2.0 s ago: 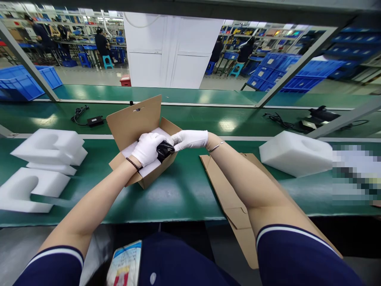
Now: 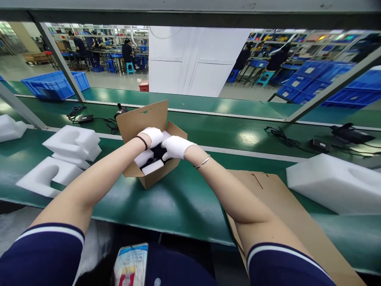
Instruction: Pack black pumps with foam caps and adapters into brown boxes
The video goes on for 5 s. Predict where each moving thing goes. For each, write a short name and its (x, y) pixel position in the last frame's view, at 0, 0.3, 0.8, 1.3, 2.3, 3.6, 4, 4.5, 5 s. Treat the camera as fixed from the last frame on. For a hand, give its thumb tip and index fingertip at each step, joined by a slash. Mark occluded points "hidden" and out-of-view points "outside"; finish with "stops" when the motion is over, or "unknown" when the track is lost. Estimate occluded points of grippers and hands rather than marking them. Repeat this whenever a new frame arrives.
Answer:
brown cardboard box: (152, 153) (152, 153) (152, 152) (152, 158) (152, 162) (151, 163) (149, 154) (148, 153) (147, 145)
right hand: (164, 159)/(164, 151) (163, 161)/(160, 148) (179, 137)/(174, 137) (164, 140)/(163, 140) (168, 161)/(170, 148) (160, 176)/(167, 166) (157, 166)/(157, 162) (153, 161)/(157, 159) (154, 148)/(155, 145)

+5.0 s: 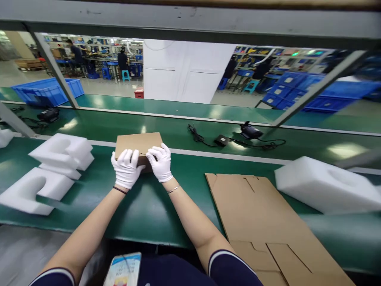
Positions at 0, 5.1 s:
brown cardboard box: (139, 151) (71, 123)
brown cardboard box: (262, 226) (112, 168)
right hand: (146, 154)/(148, 151) (167, 185)/(169, 180)

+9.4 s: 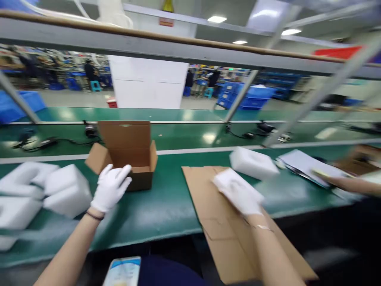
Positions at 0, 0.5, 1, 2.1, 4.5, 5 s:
black power adapter with cord: hidden hidden hidden (229, 134) (217, 135) (204, 177)
white foam cap: (239, 189) (229, 181) stops
left hand: (130, 178)/(133, 167) (115, 183)/(110, 173) (123, 218)/(126, 213) (119, 225)/(122, 216) (123, 233)/(126, 224) (124, 232)/(126, 225)

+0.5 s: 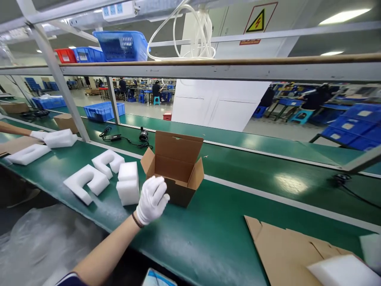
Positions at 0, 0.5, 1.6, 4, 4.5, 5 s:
black power adapter with cord: hidden hidden (366, 199) (335, 192) (293, 250) (292, 257)
left hand: (165, 193)/(166, 183) (160, 232)/(163, 229) (154, 236)/(157, 228) (156, 248)/(161, 241) (157, 248)/(161, 242) (184, 265)/(193, 250)

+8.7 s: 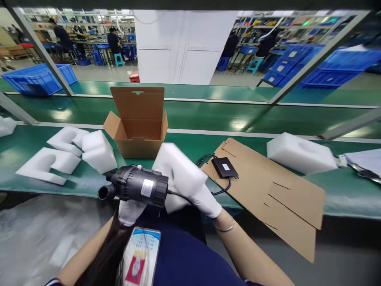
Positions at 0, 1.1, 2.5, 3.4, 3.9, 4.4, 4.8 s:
black pump: (136, 186) (130, 172) (132, 171) (133, 166) (122, 172) (133, 172) (133, 172)
white foam cap: (177, 175) (157, 173) (156, 173) (156, 170) (149, 167) (151, 163) (151, 163)
white foam cap: (99, 151) (99, 151) (99, 151) (99, 151) (106, 168) (111, 169) (112, 172)
left hand: (134, 184)/(137, 170) (135, 181)/(130, 170) (131, 177)/(127, 165) (121, 172)/(101, 158) (109, 186)/(112, 169) (104, 177)/(113, 170) (121, 169)/(128, 154)
right hand: (174, 185)/(172, 165) (158, 164)/(149, 166) (153, 165)/(147, 168) (127, 170)/(127, 166) (115, 174)/(112, 173) (147, 153)/(151, 156) (170, 187)/(171, 188)

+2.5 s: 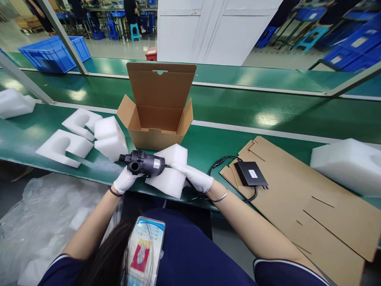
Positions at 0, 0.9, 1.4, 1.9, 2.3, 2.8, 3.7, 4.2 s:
black pump: (144, 164) (146, 162) (134, 164) (145, 166) (145, 166) (148, 166) (145, 168) (150, 170)
white foam cap: (170, 170) (173, 170) (163, 163) (165, 159) (165, 159) (165, 159) (169, 156) (172, 168)
white foam cap: (111, 137) (111, 137) (117, 159) (123, 160) (123, 169) (125, 159) (127, 157) (127, 162)
left hand: (143, 171)/(139, 157) (133, 165)/(112, 148) (120, 179)/(123, 159) (115, 168)/(124, 160) (133, 167)/(142, 151) (167, 176)/(169, 167) (178, 176)/(177, 161) (168, 146)/(184, 141)
right hand: (169, 163)/(160, 163) (140, 167)/(140, 162) (127, 168)/(123, 166) (164, 149)/(167, 152) (186, 190)/(186, 190) (176, 199)/(179, 201) (134, 207)/(145, 190) (172, 161)/(168, 151)

